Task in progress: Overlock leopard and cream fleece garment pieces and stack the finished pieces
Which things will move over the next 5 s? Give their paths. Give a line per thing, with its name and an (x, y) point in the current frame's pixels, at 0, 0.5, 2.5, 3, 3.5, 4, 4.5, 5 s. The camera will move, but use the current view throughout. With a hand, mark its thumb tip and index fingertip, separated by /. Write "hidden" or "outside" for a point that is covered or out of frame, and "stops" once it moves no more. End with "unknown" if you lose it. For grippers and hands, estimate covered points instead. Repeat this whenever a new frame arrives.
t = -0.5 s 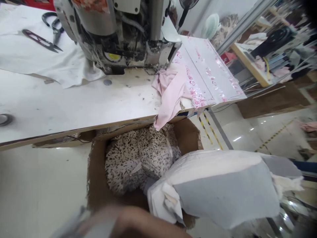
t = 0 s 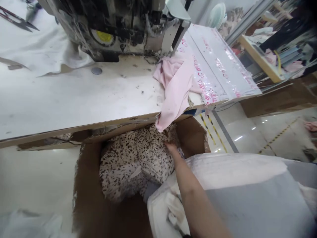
tied leopard-print fabric bundle: (156, 153) (158, 156) hidden outside outside outside outside outside
right hand: (167, 137)/(168, 138) (159, 159)/(159, 161) unknown

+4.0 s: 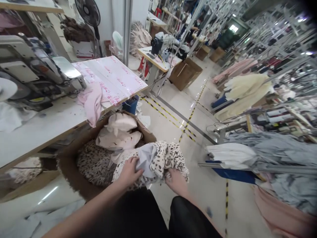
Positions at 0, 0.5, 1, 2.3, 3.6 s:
left hand: (141, 170)/(140, 159) (135, 175)/(141, 162) (130, 173)/(143, 161) (132, 173)/(140, 161) unknown
right hand: (168, 177)/(168, 170) (172, 173)/(170, 160) (178, 171)/(178, 163) (173, 164)/(176, 160) (174, 165)/(177, 161)

